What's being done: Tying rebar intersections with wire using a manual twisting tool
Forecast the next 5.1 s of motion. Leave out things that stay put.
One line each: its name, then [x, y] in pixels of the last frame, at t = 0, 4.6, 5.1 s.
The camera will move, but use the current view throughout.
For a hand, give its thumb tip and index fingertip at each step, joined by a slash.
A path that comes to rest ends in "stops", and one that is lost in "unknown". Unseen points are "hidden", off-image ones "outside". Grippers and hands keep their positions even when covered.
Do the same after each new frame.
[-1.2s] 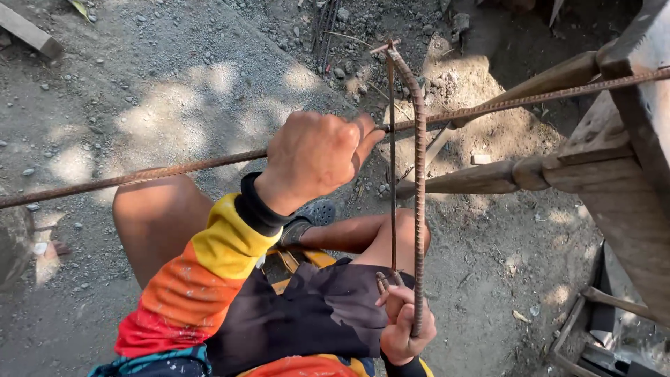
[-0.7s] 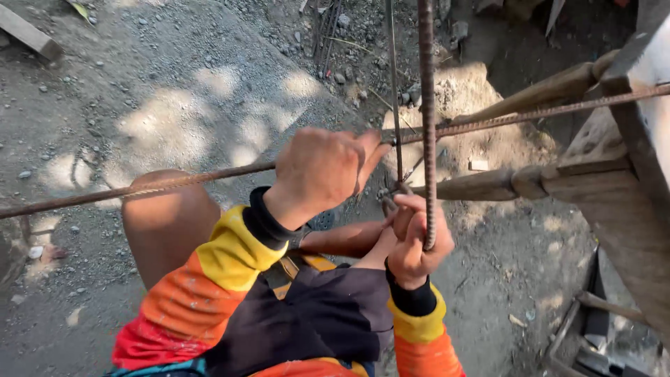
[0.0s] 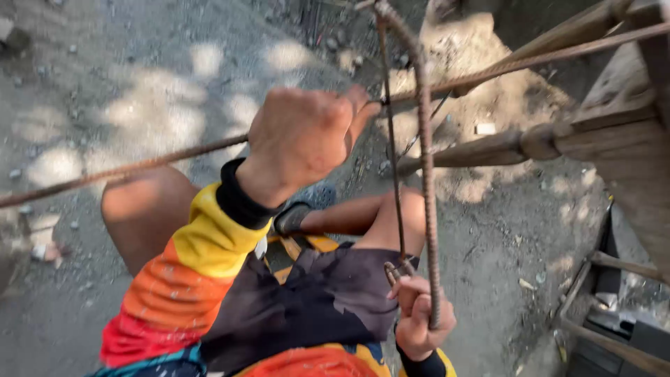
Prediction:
hacksaw with bent rebar frame: [427, 162] [428, 73] [427, 92]
long rusty rebar rod: [241, 139] [267, 169] [262, 171]
left hand: [381, 121]/[349, 129] [387, 157]/[364, 159] [376, 162]/[360, 160]
right hand: [423, 299]/[400, 284] [433, 204]/[409, 180] unknown

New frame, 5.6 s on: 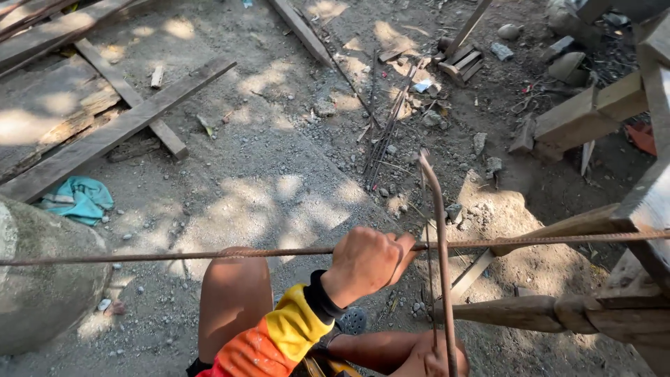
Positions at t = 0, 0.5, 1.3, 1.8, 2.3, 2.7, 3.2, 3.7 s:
hacksaw with bent rebar frame: [447, 231] [445, 247] [449, 225] [448, 245] [450, 215] [451, 208] [456, 217] [459, 222]
long rusty rebar rod: [322, 250] [314, 242] [316, 232] [315, 235] [316, 236] [324, 233] [328, 248] [328, 248]
left hand: [412, 253]/[396, 254] [403, 237]/[386, 243] [397, 225]/[389, 231] [398, 232]/[388, 238] [399, 226]/[384, 240] [411, 248]/[409, 225] unknown

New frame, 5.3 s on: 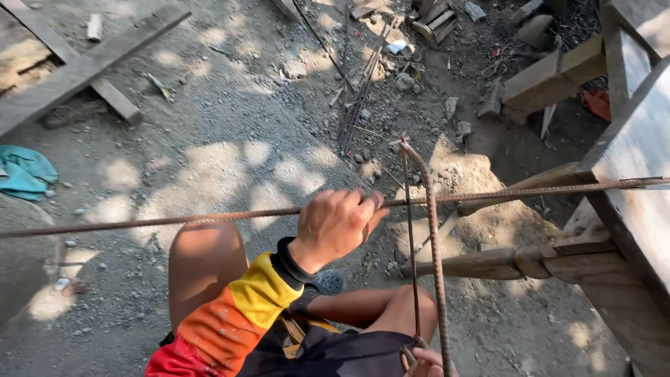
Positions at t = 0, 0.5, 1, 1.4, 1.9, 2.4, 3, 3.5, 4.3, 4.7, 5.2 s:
hacksaw with bent rebar frame: [437, 257] [423, 154] [428, 205] [434, 240] [425, 154] [426, 214] [446, 206] [429, 208] [423, 214] stops
left hand: [388, 211]/[374, 198] [380, 206]/[366, 204] [373, 202]/[365, 198] [366, 196]/[364, 192] [375, 197]/[364, 191] [368, 193]/[363, 191] [371, 192]/[364, 189] stops
right hand: [437, 359]/[412, 349] [415, 257]/[399, 242] [415, 310]/[400, 293] [417, 346]/[402, 330] [419, 259]/[401, 245] [408, 324]/[395, 306] [423, 327]/[410, 307] [416, 328]/[404, 306] [411, 334]/[400, 314] stops

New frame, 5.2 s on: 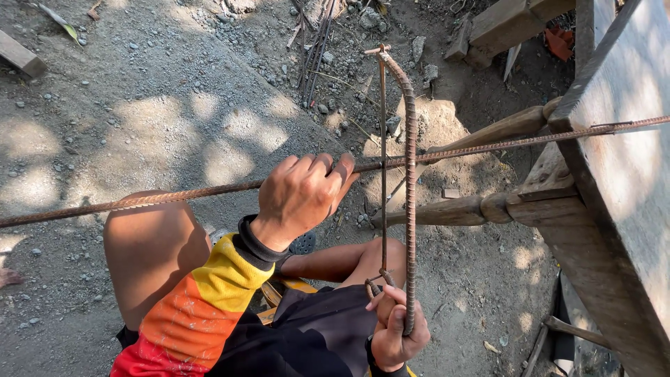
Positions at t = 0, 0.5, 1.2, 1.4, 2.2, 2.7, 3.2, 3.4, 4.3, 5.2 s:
hacksaw with bent rebar frame: [410, 188] [400, 199] [397, 190] [401, 195] [430, 148] [458, 165] [441, 165] [427, 161] [415, 165] [405, 164]
long rusty rebar rod: [251, 184] [250, 185] [248, 185] [248, 185] [246, 184] [253, 183] [294, 175] [295, 174] [287, 180] [280, 183]
left hand: [357, 171]/[345, 164] [349, 165]/[344, 164] [351, 171]/[344, 162] [355, 170]/[346, 163] [360, 175]/[346, 161] [361, 167]/[336, 184] [375, 161]/[360, 188] [375, 163]/[360, 186] [363, 174]/[346, 178] [363, 176]/[348, 174]
right hand: [402, 308]/[388, 288] [379, 330]/[382, 302] [392, 312]/[375, 293] [391, 315]/[373, 295] [408, 269]/[394, 249] [426, 299]/[410, 274] [422, 300]/[404, 280] [416, 299]/[398, 279] [408, 301]/[389, 282] [395, 299]/[376, 280]

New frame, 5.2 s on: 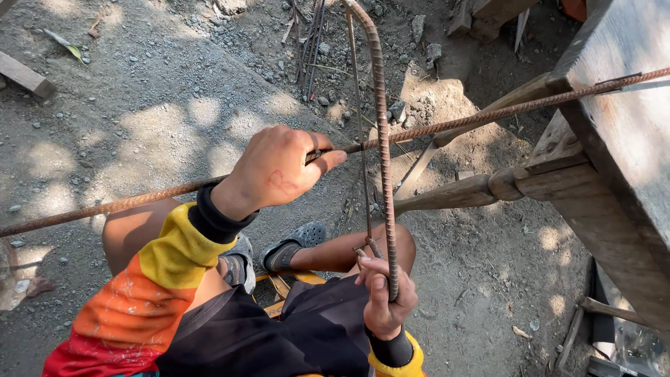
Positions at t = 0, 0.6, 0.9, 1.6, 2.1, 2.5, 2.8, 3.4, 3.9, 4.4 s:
hacksaw with bent rebar frame: [384, 141] [387, 206] [386, 135] [385, 213] [387, 130] [385, 202] [388, 119] [384, 206] [384, 112] [387, 191]
long rusty rebar rod: [262, 171] [238, 176] [242, 171] [239, 173] [239, 176] stops
left hand: [342, 157]/[329, 157] [343, 163]/[317, 160] [331, 148]/[318, 155] [337, 151]/[322, 155] [332, 155]/[322, 159] [334, 155]/[319, 162] [333, 153]/[318, 164] [334, 159]/[321, 165] [337, 161]/[320, 165] [321, 154]/[314, 168]
right hand: [382, 276]/[365, 260] [380, 323]/[358, 311] [371, 255]/[350, 247] [376, 326]/[353, 316] [374, 254]/[350, 248] [372, 313]/[352, 312] [377, 227]/[353, 220] [369, 318]/[348, 312] [372, 222]/[348, 219] [368, 307]/[345, 301]

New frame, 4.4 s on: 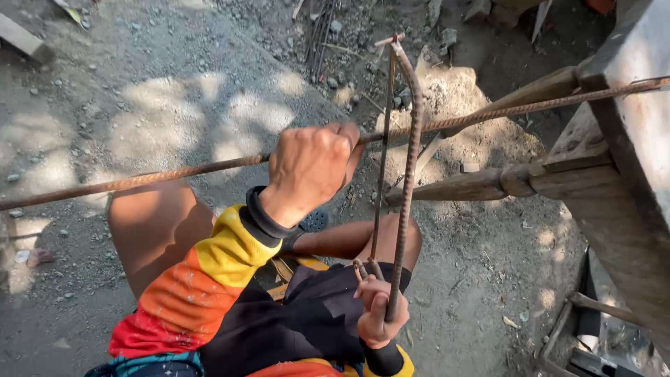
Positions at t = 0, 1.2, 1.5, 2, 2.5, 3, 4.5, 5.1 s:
hacksaw with bent rebar frame: [409, 178] [441, 106] [444, 105] [433, 108] [435, 106] [433, 119] [423, 108] [420, 123]
left hand: [348, 136]/[339, 150] [357, 143]/[343, 149] [359, 143]/[342, 151] [362, 142]/[342, 149] [359, 145]/[341, 149] [346, 140]/[344, 148] [366, 147]/[343, 148] [356, 139]/[342, 144]
right hand: [385, 294]/[361, 287] [389, 223]/[367, 213] [386, 222]/[362, 212] [380, 225]/[361, 216] [380, 227]/[361, 218] [386, 256]/[369, 248] [388, 228]/[366, 221] [387, 246]/[366, 256]

